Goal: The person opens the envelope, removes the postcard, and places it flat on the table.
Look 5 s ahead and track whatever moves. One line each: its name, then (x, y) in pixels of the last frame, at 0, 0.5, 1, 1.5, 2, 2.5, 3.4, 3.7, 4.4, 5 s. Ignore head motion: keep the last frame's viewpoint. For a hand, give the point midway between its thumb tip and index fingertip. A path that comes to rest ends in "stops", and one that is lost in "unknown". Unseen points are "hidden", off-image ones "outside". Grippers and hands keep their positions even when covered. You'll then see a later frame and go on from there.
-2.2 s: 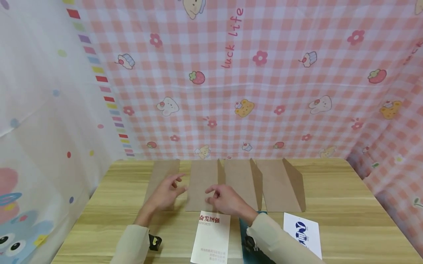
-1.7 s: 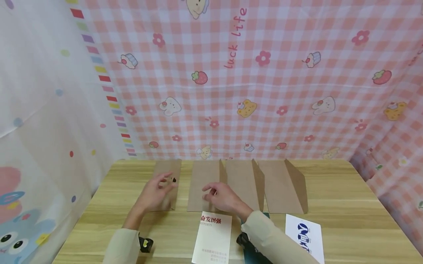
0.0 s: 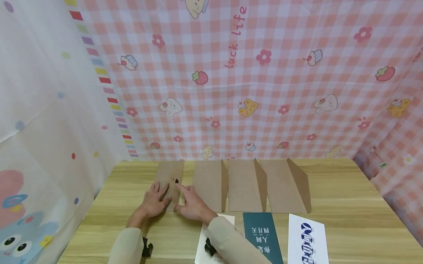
right hand: (176, 192) (173, 192) (174, 192) (177, 191) (180, 191) (182, 188) (186, 190) (187, 189) (183, 182) (182, 184)

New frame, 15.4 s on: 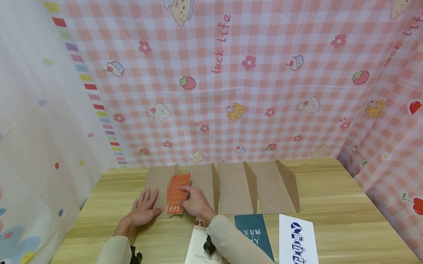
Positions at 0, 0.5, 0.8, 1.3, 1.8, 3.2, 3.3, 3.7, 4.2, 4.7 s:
orange postcard: (177, 194) (179, 193) (180, 192) (181, 191) (182, 192) (177, 223) (176, 225) (174, 234) (171, 239) (167, 242)
right hand: (180, 193) (181, 193) (182, 191) (184, 190) (185, 191) (180, 221) (180, 223) (178, 232) (175, 239) (173, 241)

